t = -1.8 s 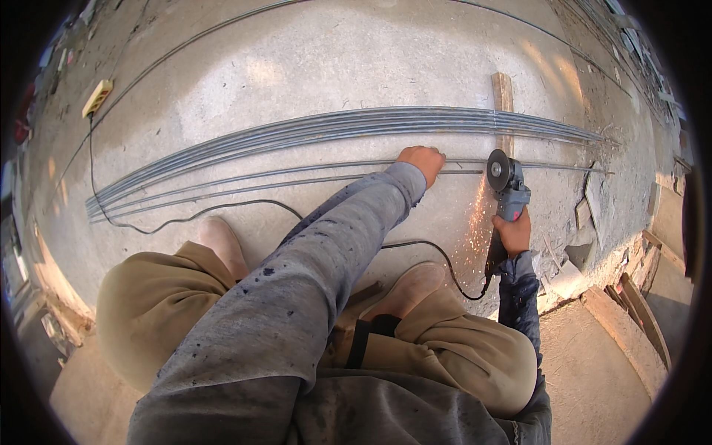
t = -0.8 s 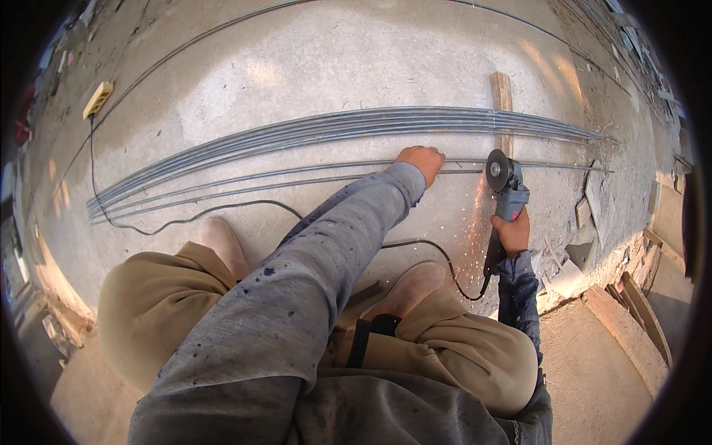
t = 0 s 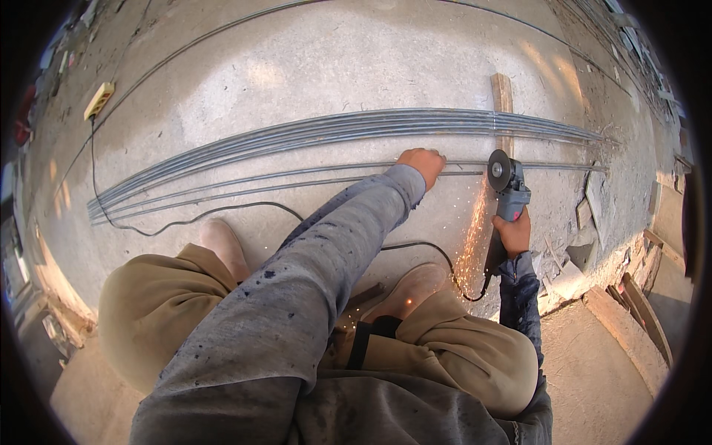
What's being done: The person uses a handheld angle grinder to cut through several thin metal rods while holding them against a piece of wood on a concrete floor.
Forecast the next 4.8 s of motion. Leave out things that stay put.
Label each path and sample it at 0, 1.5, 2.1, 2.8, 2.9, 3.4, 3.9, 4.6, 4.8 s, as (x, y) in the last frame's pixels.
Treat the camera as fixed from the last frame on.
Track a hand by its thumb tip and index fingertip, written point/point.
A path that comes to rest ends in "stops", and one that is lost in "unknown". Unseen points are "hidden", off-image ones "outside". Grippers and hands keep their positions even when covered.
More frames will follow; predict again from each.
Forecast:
left hand: (431, 167)/(437, 164) (423, 149)/(433, 142) (425, 160)/(425, 159) stops

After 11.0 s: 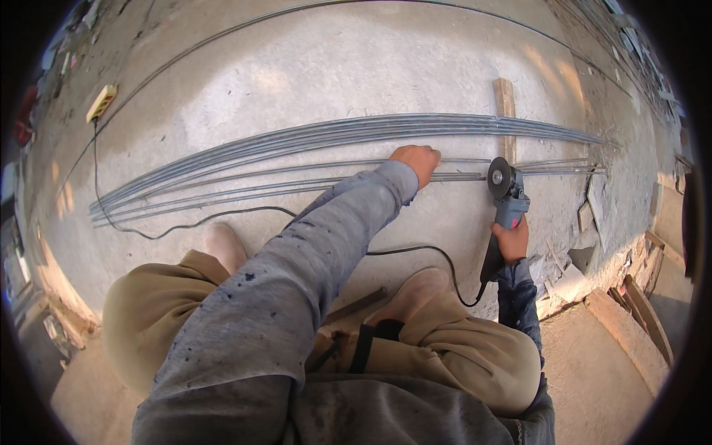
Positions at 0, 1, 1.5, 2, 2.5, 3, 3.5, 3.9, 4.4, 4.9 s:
angle grinder: (510, 205) (523, 210) (517, 207) (511, 199) stops
pair of thin metal rods: (329, 165) (301, 174) hidden hidden hidden hidden hidden hidden hidden hidden
small bunch of thin metal rods: hidden (332, 139) (327, 168) stops
left hand: (430, 165)/(430, 163) (414, 141)/(427, 131) (411, 164)/(415, 155) (414, 163)/(406, 161) (419, 163)/(410, 168) stops

